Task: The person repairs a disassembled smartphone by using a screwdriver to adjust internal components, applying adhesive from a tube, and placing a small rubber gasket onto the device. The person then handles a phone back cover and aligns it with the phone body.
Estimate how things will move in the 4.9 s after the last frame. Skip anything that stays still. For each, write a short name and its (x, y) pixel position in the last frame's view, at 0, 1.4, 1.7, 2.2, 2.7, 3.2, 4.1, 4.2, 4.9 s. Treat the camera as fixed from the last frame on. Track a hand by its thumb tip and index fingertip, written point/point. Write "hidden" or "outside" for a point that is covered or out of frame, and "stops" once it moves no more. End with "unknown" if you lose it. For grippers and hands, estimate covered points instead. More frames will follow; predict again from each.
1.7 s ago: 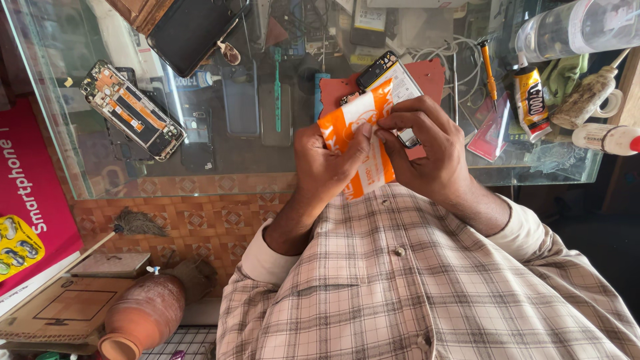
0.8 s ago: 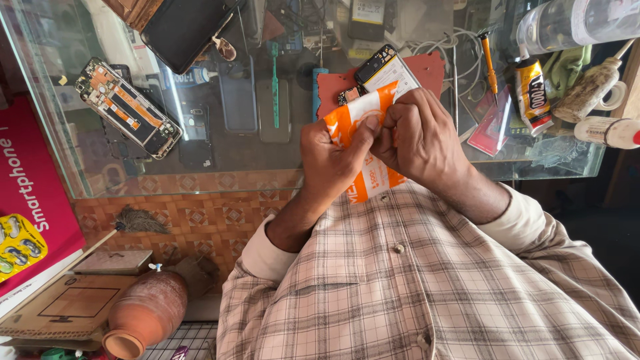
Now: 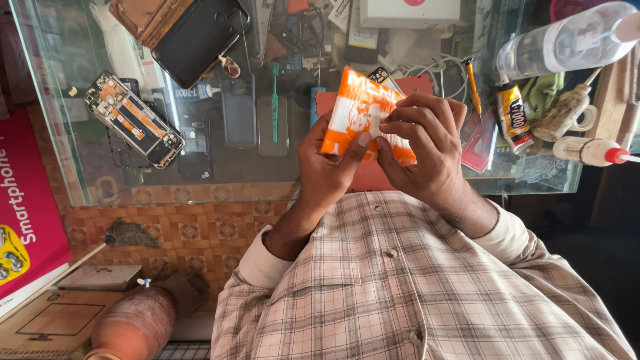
orange and white Mercury packet: (362, 116) (378, 117) (375, 148) (367, 159) (367, 160) (365, 150) (359, 127) (356, 121) (362, 120)
left hand: (363, 136)/(358, 114) (375, 145)/(370, 132) (360, 147)/(361, 123) (369, 144)/(373, 141) (375, 141)/(373, 136) (373, 132)/(374, 129) (362, 116)/(362, 110) (357, 113)/(358, 109) (354, 126)/(339, 103)
right hand: (380, 138)/(386, 128) (389, 138)/(398, 131) (402, 146)/(408, 137) (386, 158)/(385, 152) (384, 151)/(393, 146) (381, 141)/(390, 140) (376, 150)/(372, 141) (370, 154)/(366, 145) (377, 153)/(381, 142)

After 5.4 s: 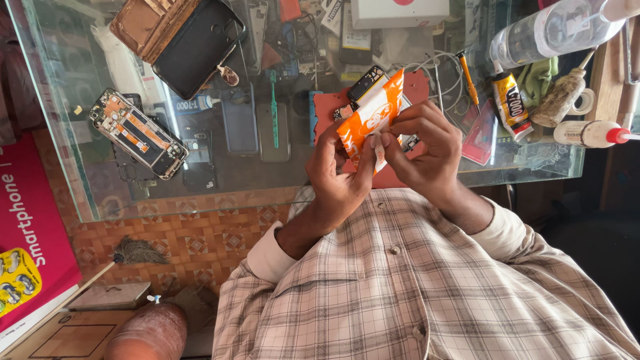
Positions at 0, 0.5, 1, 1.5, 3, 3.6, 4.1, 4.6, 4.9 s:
orange and white Mercury packet: (372, 118) (351, 125) (268, 258) (282, 147) (283, 136) stops
open phone body with white battery: (383, 105) (383, 105) (383, 105) (383, 105) (382, 106) (366, 121) (372, 121) (378, 133) (384, 131)
small phone circuit board: (343, 113) (343, 113) (343, 113) (343, 113) (343, 113) (381, 152) (389, 149) (415, 136) (420, 123)
tiny thin flex strip: hidden (408, 119) (409, 123) (395, 129) (346, 129) (355, 153) (346, 148) (361, 165) (363, 158)
left hand: (372, 141)/(352, 119) (343, 134)/(324, 110) (257, 228)/(263, 227) (280, 163)/(279, 162) (344, 134)/(337, 133) (354, 158)/(347, 155) (346, 149)/(339, 146) (361, 164)/(355, 162) (365, 167)/(363, 166)
right hand: (385, 134)/(392, 131) (405, 127)/(406, 128) (410, 128)/(414, 128) (399, 126)/(398, 126) (378, 147)/(405, 92) (395, 133)/(358, 110) (377, 177)/(397, 136) (410, 163)/(403, 122) (412, 152)/(410, 117)

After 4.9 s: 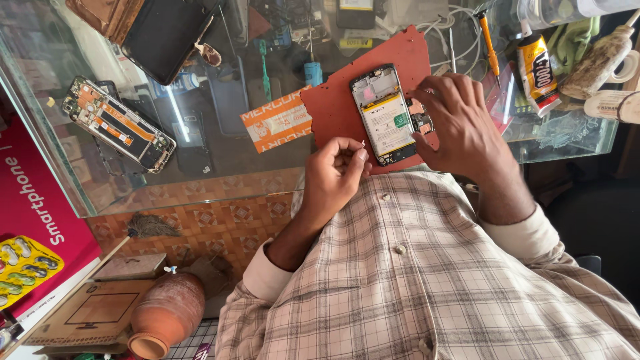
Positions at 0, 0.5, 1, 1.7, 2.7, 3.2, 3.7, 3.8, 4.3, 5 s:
small phone circuit board: (420, 117) (406, 116) stops
tiny thin flex strip: (362, 144) (375, 148) (385, 130) (360, 105) (360, 110) (391, 122) (387, 156) (388, 156) (391, 156) (365, 134)
left hand: (365, 154)/(362, 152) (364, 155)/(361, 139) (356, 142)/(353, 132) (353, 125)/(353, 125) (368, 122)/(353, 113) (370, 142)/(374, 144) (374, 159)/(385, 153) (375, 161)/(385, 153) (380, 163)/(386, 157) (357, 137)/(364, 144)
right hand: (416, 136)/(414, 97) (382, 153)/(384, 145) (383, 138)/(383, 125) (367, 106)/(371, 100) (368, 99)/(375, 96) (400, 125)/(399, 118) (391, 153)/(395, 142) (391, 153)/(397, 143) (394, 156)/(402, 144) (371, 134)/(370, 130)

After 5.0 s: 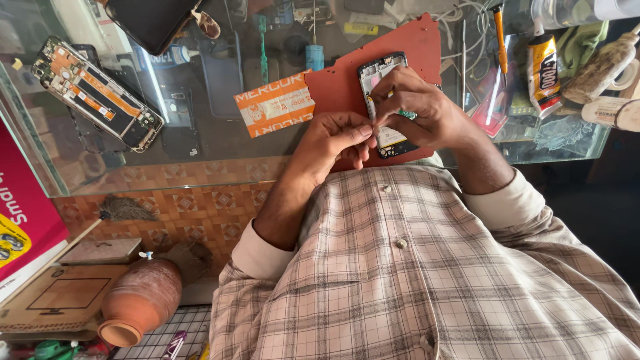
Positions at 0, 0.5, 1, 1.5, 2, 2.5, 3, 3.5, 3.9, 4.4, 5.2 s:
tiny thin flex strip: (373, 123) (363, 102) (362, 92) (361, 92) (364, 93) stops
left hand: (364, 126)/(371, 134) (360, 102)/(361, 102) (356, 102)/(352, 110) (361, 99)/(349, 108) (362, 99)/(350, 107) (361, 100)/(350, 108) (362, 99)/(350, 108) (362, 94)/(354, 105) (363, 94)/(354, 105) (362, 98)/(356, 106) (365, 98)/(359, 91)
right hand: (379, 124)/(380, 119) (373, 100)/(374, 95) (377, 95)/(376, 90) (369, 86)/(374, 80) (373, 86)/(378, 78) (374, 85)/(378, 80) (372, 87)/(379, 81) (374, 88)/(379, 80) (374, 89)/(378, 80) (374, 87)/(380, 81) (376, 93)/(382, 84)

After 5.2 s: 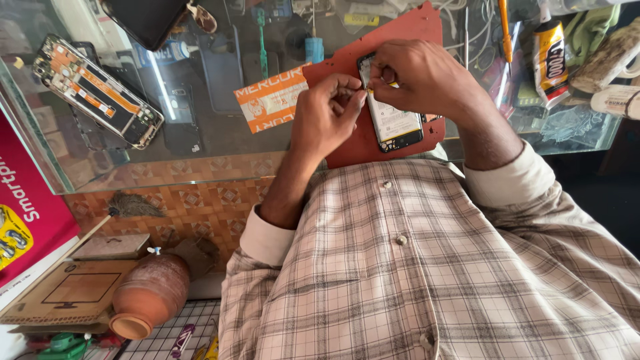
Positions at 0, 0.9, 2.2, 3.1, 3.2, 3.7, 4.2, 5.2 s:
tiny thin flex strip: (367, 90) (403, 157) (419, 175) (428, 180) (428, 181) (433, 185) (432, 190) (429, 189)
left hand: (365, 93)/(359, 86) (386, 166)/(398, 155) (413, 183)/(410, 169) (421, 189)/(421, 174) (421, 190)/(422, 176) (424, 194)/(425, 181) (422, 202)/(422, 188) (421, 190)/(413, 178)
right hand: (376, 88)/(383, 78) (415, 151)/(415, 140) (426, 176)/(430, 166) (434, 177)/(438, 167) (436, 179)/(438, 170) (436, 181)/(441, 174) (438, 187)/(442, 183) (439, 186)/(443, 174)

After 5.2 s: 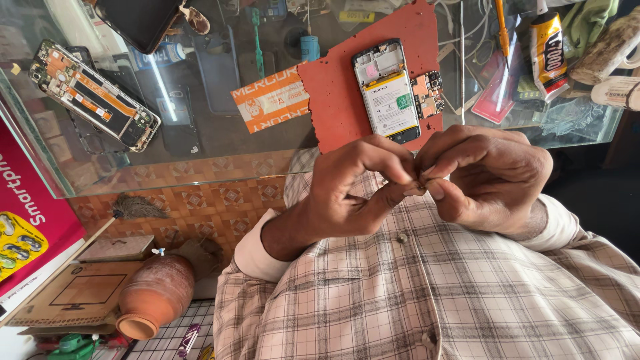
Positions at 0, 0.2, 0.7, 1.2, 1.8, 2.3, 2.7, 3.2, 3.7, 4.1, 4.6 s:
tiny thin flex strip: (422, 185) (424, 188) (423, 194) (422, 197) stops
left hand: (414, 186)/(405, 174) (415, 189)/(400, 174) (411, 197)/(389, 173) (411, 199)/(384, 175) (411, 198)/(383, 175) (413, 198)/(381, 175) stops
right hand: (432, 182)/(436, 169) (432, 184)/(436, 174) (431, 193)/(432, 187) (431, 194)/(432, 189) (430, 195)/(432, 189) (431, 195)/(431, 190) (428, 196)/(432, 189) (427, 199)/(432, 191) (429, 194)/(434, 192) stops

